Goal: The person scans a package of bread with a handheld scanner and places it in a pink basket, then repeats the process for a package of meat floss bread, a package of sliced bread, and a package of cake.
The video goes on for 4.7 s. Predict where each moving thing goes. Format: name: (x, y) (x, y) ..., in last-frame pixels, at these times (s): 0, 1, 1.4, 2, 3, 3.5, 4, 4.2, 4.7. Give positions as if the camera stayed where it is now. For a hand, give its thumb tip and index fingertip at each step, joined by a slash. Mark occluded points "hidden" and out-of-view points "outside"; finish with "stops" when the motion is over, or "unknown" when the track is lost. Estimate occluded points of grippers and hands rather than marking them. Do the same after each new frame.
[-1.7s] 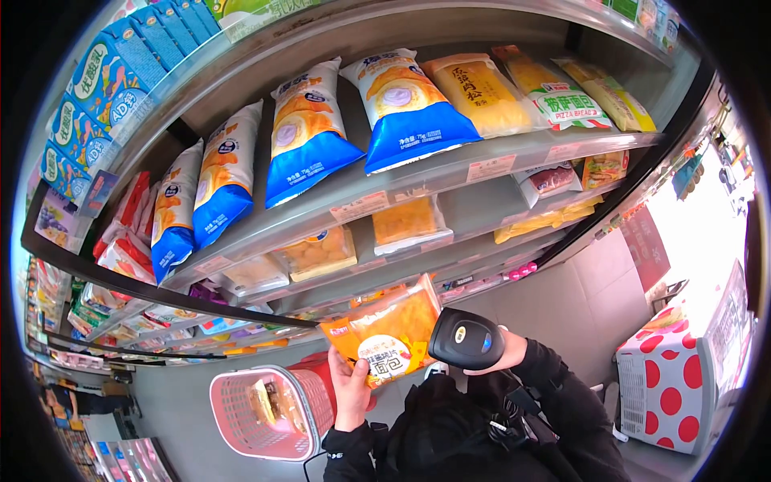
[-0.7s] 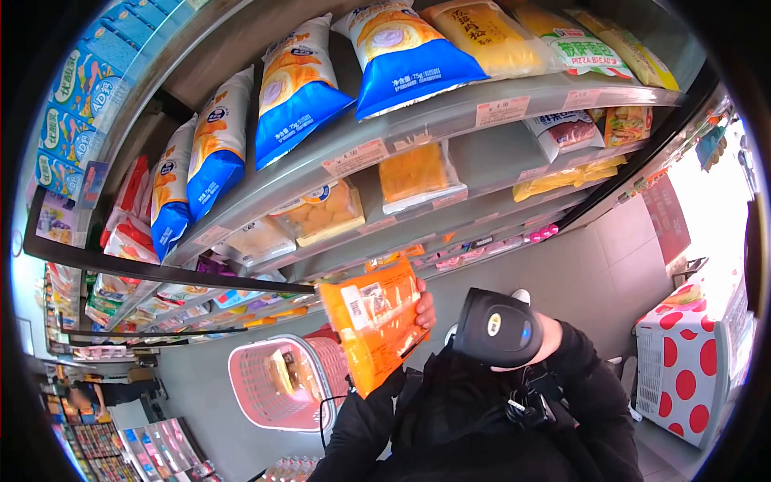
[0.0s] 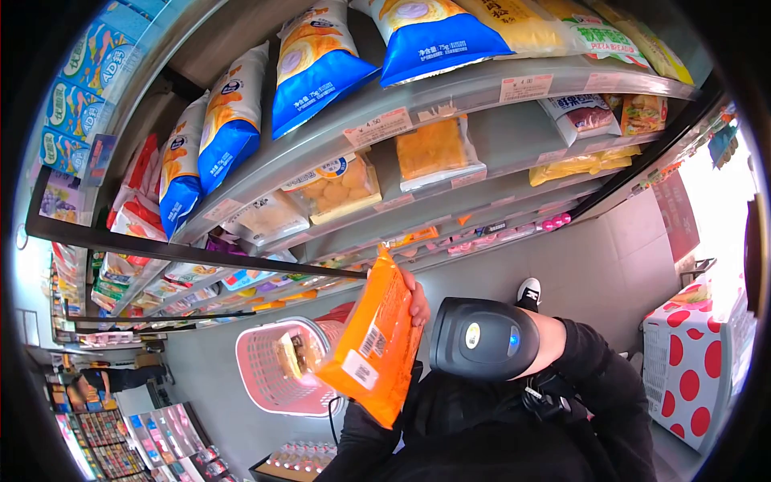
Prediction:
black handheld barcode scanner: (482, 339) (481, 356) (501, 341) (535, 255) (522, 193) (547, 255) (534, 279) (542, 278) (553, 263)
orange sliced bread package: (376, 340) (389, 346) (406, 336) (457, 260) (484, 209) (494, 188) stops
orange sliced bread package: (412, 237) (412, 237) (412, 237) (412, 237) (412, 237) (412, 237) (439, 232) (449, 230) (473, 225)
left hand: (376, 277)/(414, 286) (366, 293)/(400, 287) (368, 288)/(400, 292) (418, 258)/(428, 253) (436, 202)/(431, 200) (456, 268)/(458, 262) (454, 226)/(455, 226) (452, 214)/(451, 216) (459, 221)/(457, 215)
right hand: (495, 382)/(473, 344) (498, 395)/(472, 364) (502, 384)/(481, 347) (534, 293)/(524, 261) (517, 210)/(513, 183) (542, 281)/(540, 256) (528, 298)/(527, 281) (536, 295)/(538, 277) (547, 280)/(548, 265)

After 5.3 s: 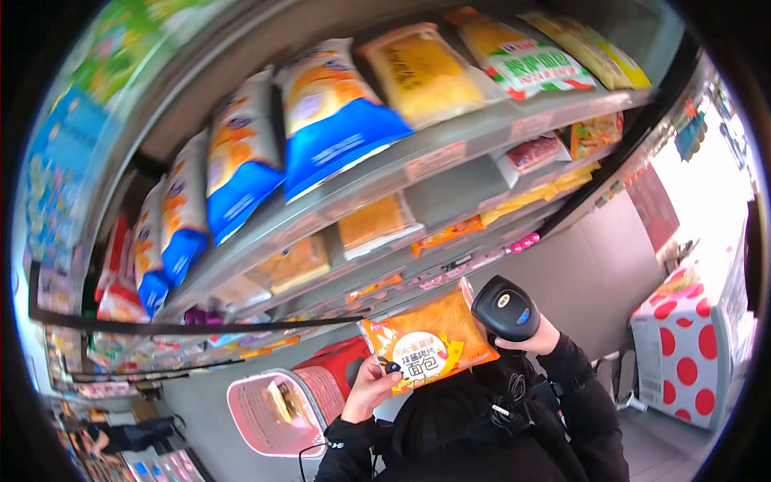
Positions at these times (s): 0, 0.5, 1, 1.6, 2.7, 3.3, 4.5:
black handheld barcode scanner: (505, 308) (457, 331) (422, 387) (417, 399) (410, 408) (442, 369) (474, 266)
orange sliced bread package: (428, 341) (386, 364) (354, 388) (340, 393) (337, 390) (372, 371) (417, 266)
left hand: (400, 375)/(402, 354) (350, 387)/(357, 354) (355, 342)/(381, 341) (324, 343)/(356, 353) (302, 331)/(342, 348) (329, 331)/(358, 329) (381, 264)/(386, 259)
right hand: (497, 345)/(496, 308) (447, 371)/(439, 325) (432, 429)/(401, 385) (436, 436)/(409, 401) (433, 443)/(403, 410) (452, 415)/(427, 376) (467, 299)/(467, 278)

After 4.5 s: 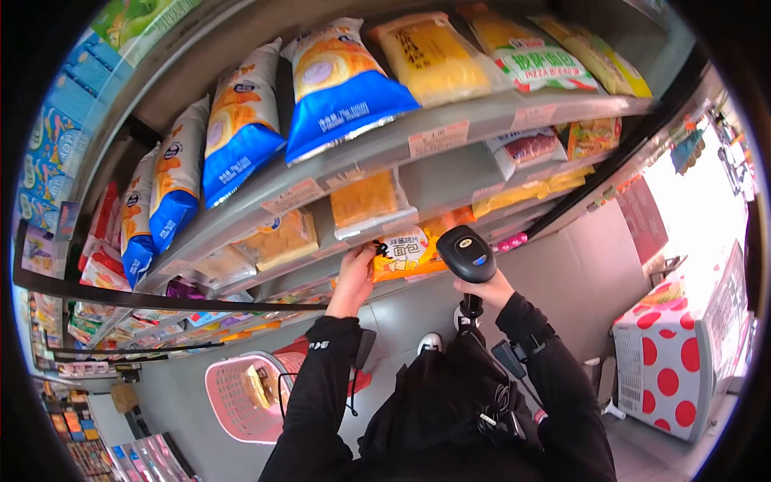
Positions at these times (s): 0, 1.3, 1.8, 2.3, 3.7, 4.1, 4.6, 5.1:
black handheld barcode scanner: (465, 254) (451, 288) (389, 306) (390, 268) (398, 350) (439, 450) outside (525, 461)
orange sliced bread package: (406, 252) (434, 221) stops
orange sliced bread package: (358, 273) (358, 273) (358, 273) (358, 273) (354, 346) (390, 361) (419, 408) (405, 469)
left hand: (370, 248)/(376, 243) (374, 308)/(379, 300) (340, 321)/(344, 316) (334, 279)/(332, 275) (334, 370)/(327, 366) (341, 379)/(363, 358) (427, 404)/(453, 405) (414, 441)/(442, 436)
right hand: (455, 287)/(456, 266) (447, 318)/(447, 297) (398, 327)/(395, 319) (387, 277)/(389, 272) (411, 372)/(393, 350) (461, 468)/(423, 434) outside outside/(510, 464)

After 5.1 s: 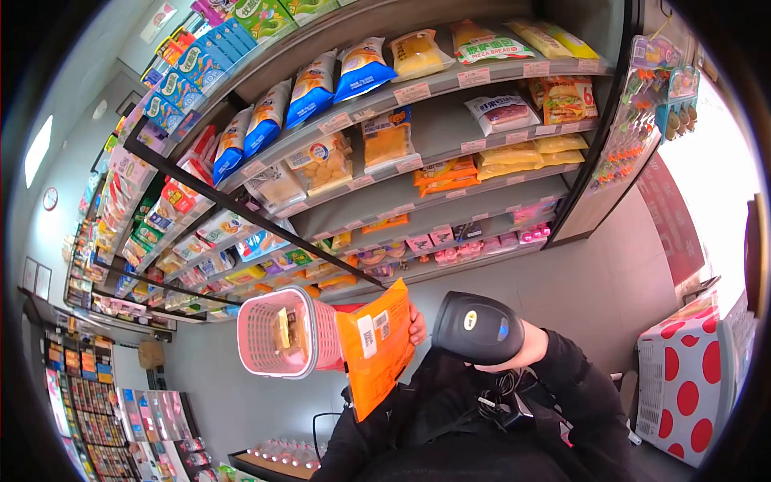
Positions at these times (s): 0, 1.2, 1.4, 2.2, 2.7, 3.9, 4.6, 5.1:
black handheld barcode scanner: (477, 329) (338, 249) (358, 223) (393, 199) (399, 207) (408, 229) (419, 234) (411, 231)
orange sliced bread package: (376, 347) (317, 272) (337, 248) hidden hidden hidden hidden hidden
left hand: (387, 310)/(413, 315) (301, 259)/(318, 261) (317, 248)/(330, 250) (342, 208)/(346, 206) (345, 211)/(348, 208) (367, 238)/(369, 237) (383, 244)/(383, 245) (379, 239)/(379, 239)
right hand: (480, 374)/(462, 329) (330, 276)/(328, 255) (351, 247)/(353, 233) (379, 203)/(384, 198) (383, 195)/(390, 195) (403, 239)/(406, 239) (409, 211)/(412, 213) (402, 217)/(407, 220)

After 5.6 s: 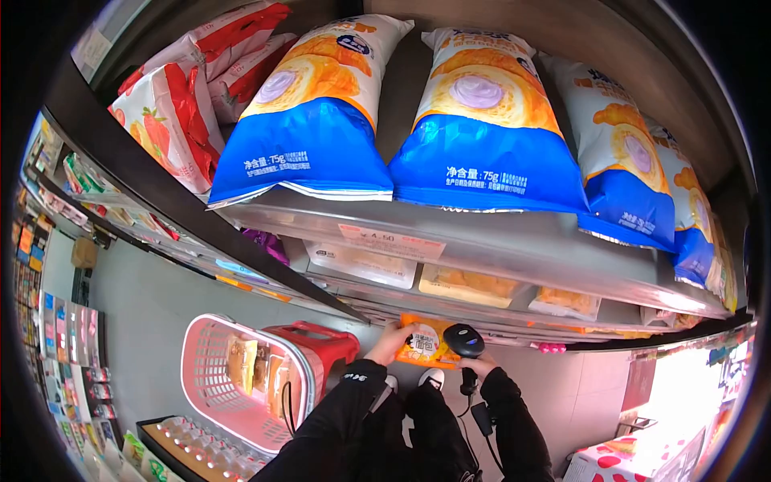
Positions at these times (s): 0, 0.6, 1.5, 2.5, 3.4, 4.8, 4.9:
black handheld barcode scanner: (464, 341) (450, 444) outside (547, 468) (508, 327) (454, 391) (465, 391)
orange sliced bread package: (426, 342) (375, 409) hidden (436, 436) (460, 314) (471, 304) (471, 304)
left hand: (417, 326)/(416, 324) (338, 409)/(346, 392) unknown
right hand: (457, 364)/(457, 355) (439, 473)/(440, 436) outside outside/(526, 477) (495, 341)/(500, 323) (448, 415)/(447, 401) (457, 415)/(456, 400)

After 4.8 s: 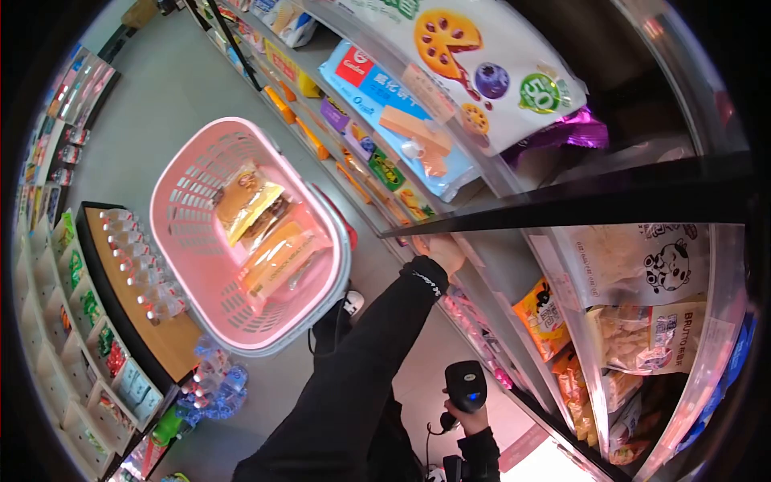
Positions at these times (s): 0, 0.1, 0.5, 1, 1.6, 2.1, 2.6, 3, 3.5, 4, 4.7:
black handheld barcode scanner: (465, 386) (473, 392) (485, 392) (483, 429) outside outside outside outside (521, 449) (549, 452) outside
yellow cake in clear wrapper: hidden hidden hidden (420, 393) (451, 441) (501, 449) (492, 454) (512, 430) (517, 369) (535, 383) outside
left hand: (460, 260)/(461, 226) (463, 255)/(463, 225) (474, 277)/(470, 255) (394, 414)/(431, 367) (448, 434)/(465, 414) (489, 448)/(517, 433) (476, 459)/(508, 435) (495, 437)/(521, 411) (503, 364)/(522, 347) (521, 395)/(541, 356) outside/(565, 462)
right hand: (446, 405)/(451, 389) (453, 409)/(459, 394) (463, 410)/(470, 394) (464, 448)/(470, 426) outside outside outside outside (503, 477)/(515, 451) (528, 481)/(547, 446) outside

